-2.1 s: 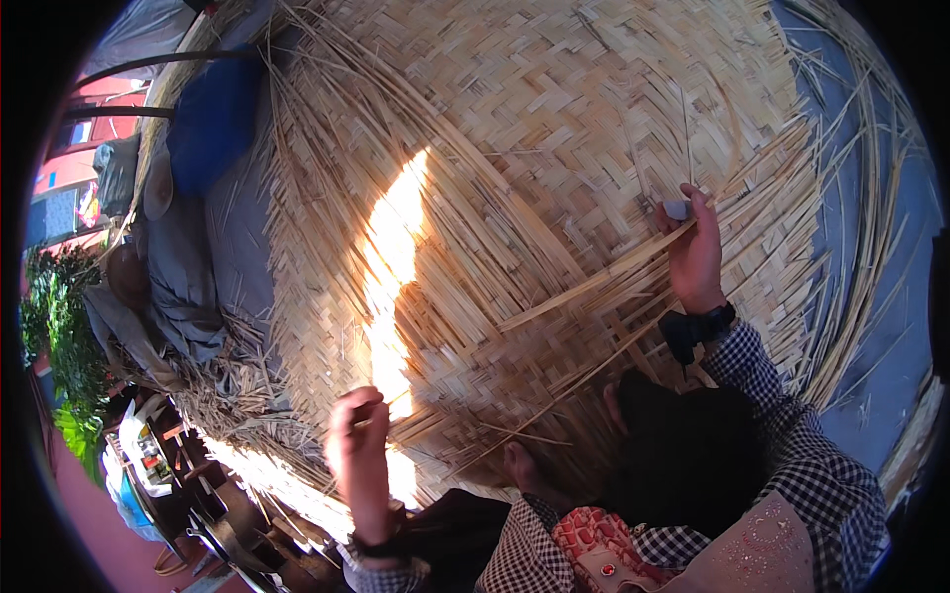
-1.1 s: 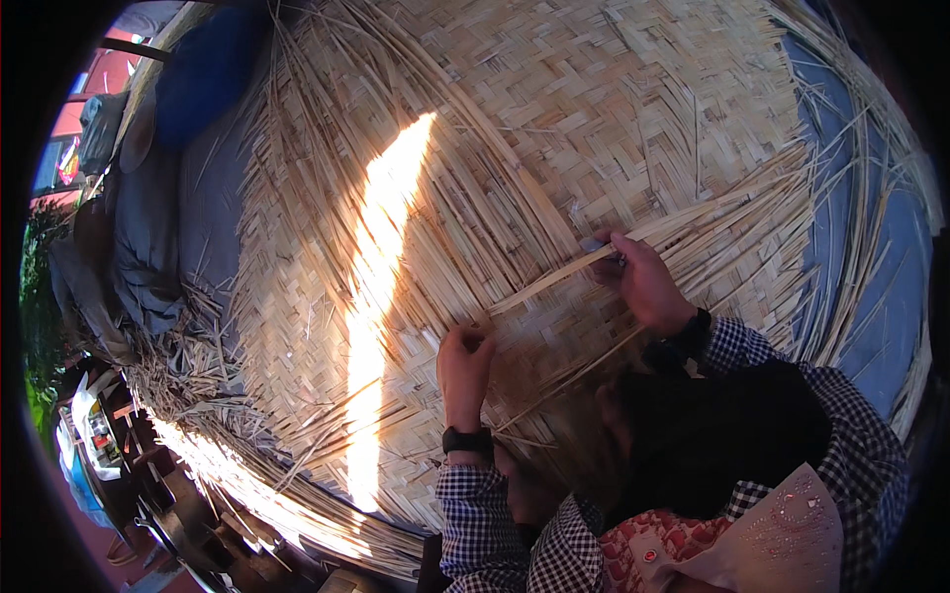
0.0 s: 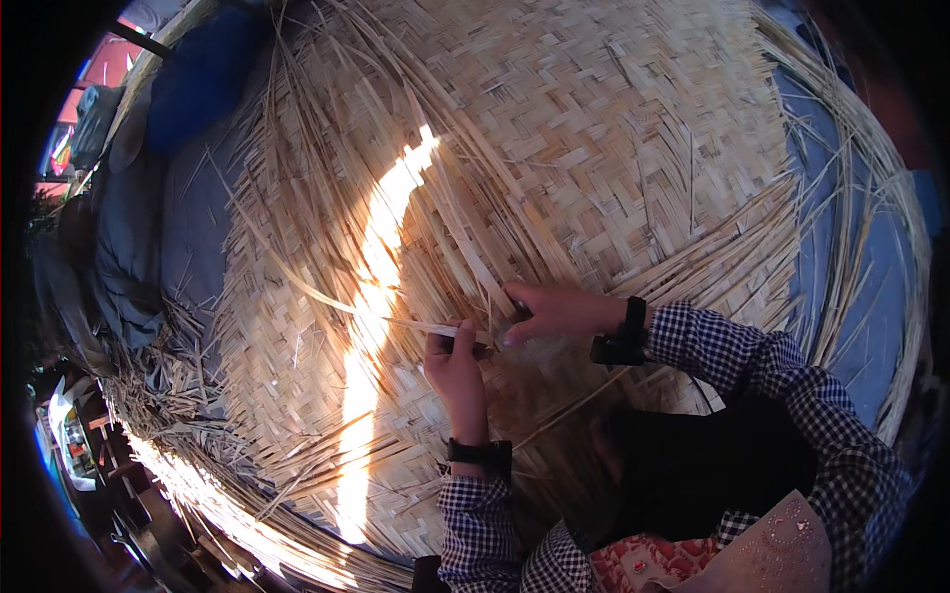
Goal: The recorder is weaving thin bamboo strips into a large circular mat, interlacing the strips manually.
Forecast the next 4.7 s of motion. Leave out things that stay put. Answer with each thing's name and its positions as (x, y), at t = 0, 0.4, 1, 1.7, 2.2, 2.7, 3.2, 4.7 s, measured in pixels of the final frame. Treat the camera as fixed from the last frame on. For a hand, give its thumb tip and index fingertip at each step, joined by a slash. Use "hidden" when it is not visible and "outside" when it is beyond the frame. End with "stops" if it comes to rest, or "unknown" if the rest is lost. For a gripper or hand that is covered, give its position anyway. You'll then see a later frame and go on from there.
thin bamboo strip: (364, 311) (478, 164) hidden hidden hidden hidden hidden hidden
thin bamboo strip: hidden hidden (589, 123) (411, 313) (492, 168) hidden hidden hidden
left hand: (469, 321)/(464, 319) (480, 341)/(459, 329) (561, 329)/(548, 309) (504, 328)/(517, 323) (482, 364)/(481, 348) unknown
right hand: (510, 333)/(508, 319) (546, 330)/(517, 294) (636, 168)/(610, 136) (538, 272)/(531, 241) (598, 311)/(575, 257) (765, 198)/(757, 181) (596, 333)/(578, 324) (482, 470)/(464, 449)

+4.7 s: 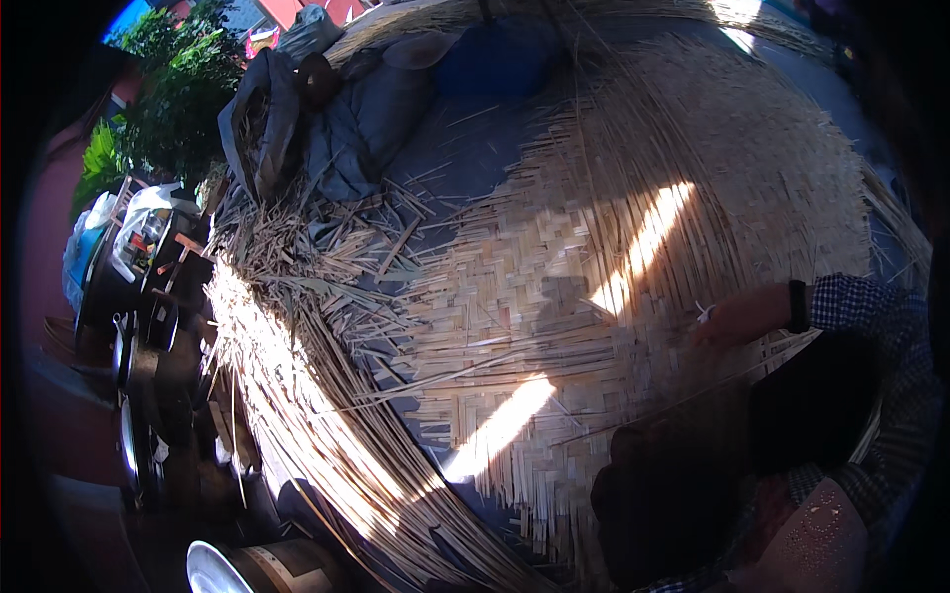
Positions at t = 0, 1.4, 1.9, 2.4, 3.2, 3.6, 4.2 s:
long flat bamboo strip: hidden hidden hidden (363, 460) (572, 336) (715, 226) (735, 229)
left hand: (406, 592)/outside (443, 539)/(434, 537) (441, 525)/(439, 529) (415, 505)/(416, 503) (667, 322)/(660, 320) (706, 355)/(705, 341) (445, 241)/(430, 143)
right hand: (717, 350)/(701, 341) (732, 349)/(715, 340) (732, 340)/(717, 329) (733, 333)/(719, 323) (703, 311)/(681, 300) (751, 234)/(753, 228) (847, 207)/(839, 195)

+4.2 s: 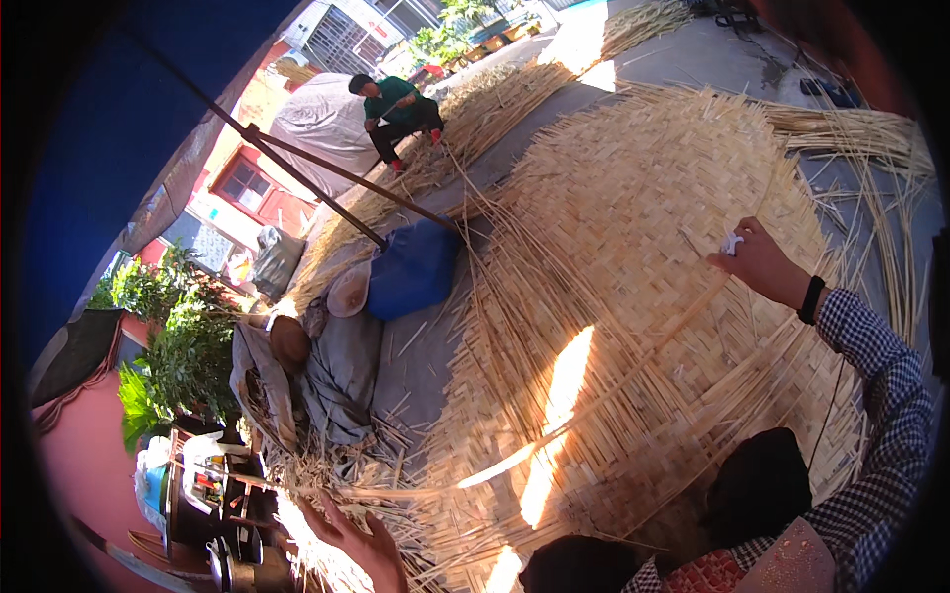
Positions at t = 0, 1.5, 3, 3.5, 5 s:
long flat bamboo strip: (609, 388) (631, 482) hidden hidden hidden
thin bamboo strip: hidden hidden (592, 437) (613, 440) hidden
left hand: (368, 527)/(328, 503) (622, 500)/(622, 479) (581, 444)/(583, 440) (607, 441)/(606, 432) (606, 423)/(605, 419)
right hand: (732, 264)/(715, 261) (600, 442)/(602, 420) (655, 419)/(655, 415) (655, 427)/(656, 421) (663, 382)/(661, 380)

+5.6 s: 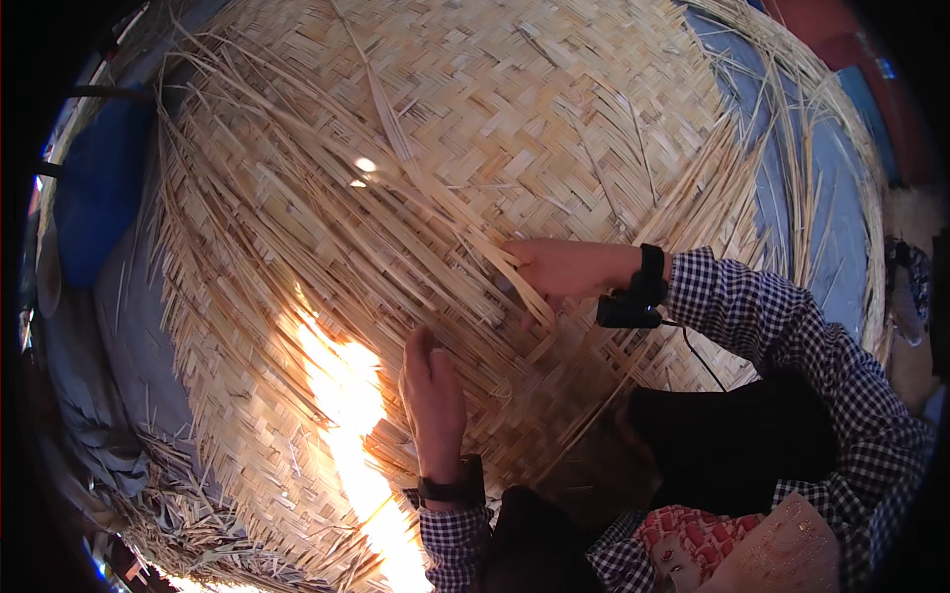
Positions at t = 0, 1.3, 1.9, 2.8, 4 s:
left hand: (435, 353)/(426, 329) (399, 499)/(386, 495) (404, 402)/(398, 385) (434, 481)/(428, 457) (529, 420)/(518, 359)
right hand: (510, 289)/(493, 283) (575, 303)/(569, 289) (548, 298)/(549, 286) (579, 291)/(568, 267) (795, 441)/(774, 389)

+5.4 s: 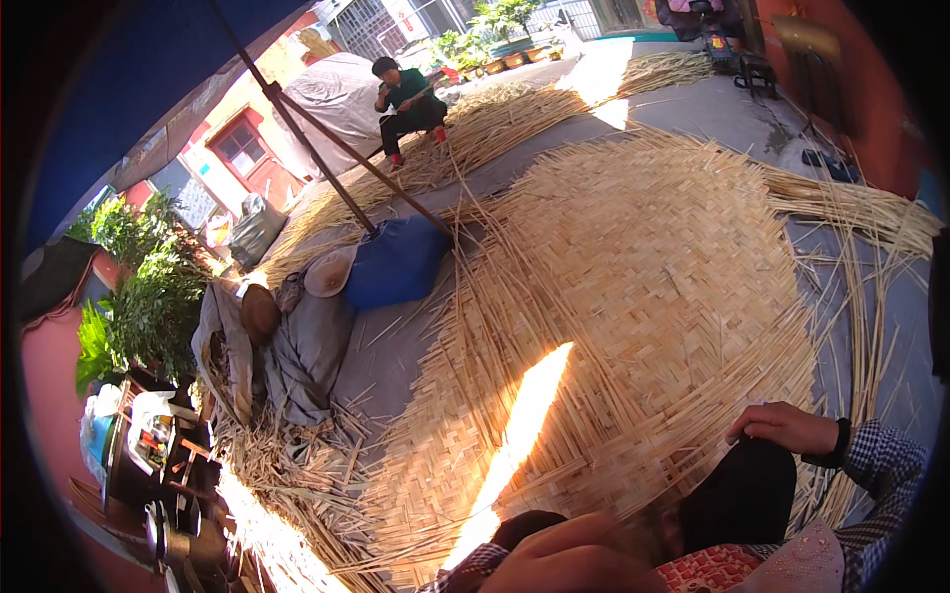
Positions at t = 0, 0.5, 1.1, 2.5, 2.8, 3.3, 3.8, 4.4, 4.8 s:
left hand: outside outside (396, 525)/(371, 479) (428, 558)/(359, 470) (349, 502)/(295, 444) (493, 430)/(446, 389) (377, 459)/(374, 442) (360, 463)/(355, 454) (439, 460)/(429, 449)
right hand: (749, 431)/(735, 436) (743, 434)/(731, 440) (732, 431)/(719, 421) (809, 386)/(776, 223) (704, 322)/(686, 262) (554, 390)/(547, 345) (654, 287)/(652, 277) (728, 225)/(722, 220) (752, 279)/(744, 269)

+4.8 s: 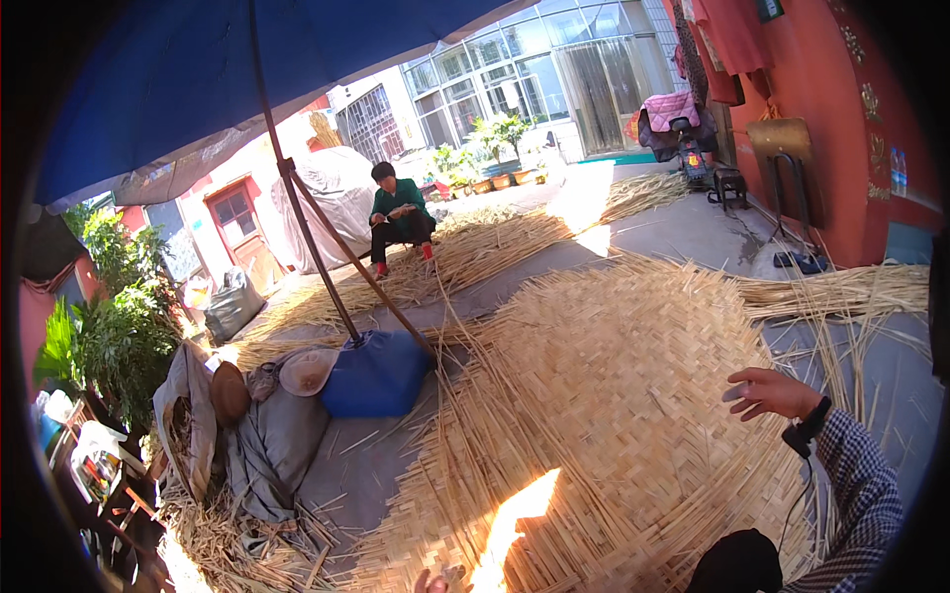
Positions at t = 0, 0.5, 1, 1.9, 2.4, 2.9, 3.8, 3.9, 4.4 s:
thin bamboo strip: hidden hidden outside (538, 497) hidden hidden hidden hidden hidden
thin bamboo strip: hidden hidden hidden hidden hidden hidden outside outside (399, 515)
left hand: (425, 578)/(412, 566) outside outside/(521, 588) (542, 565)/(544, 557) (554, 570)/(548, 560) (557, 573)/(554, 558) outside/(476, 588) outside/(488, 591) (485, 575)/(501, 573)
right hand: (743, 389)/(734, 381) (782, 565)/(754, 544) outside (561, 562)/(566, 556) (567, 565)/(571, 555) (570, 562)/(573, 556) outside (547, 584)/(545, 578) (533, 580)/(532, 576)

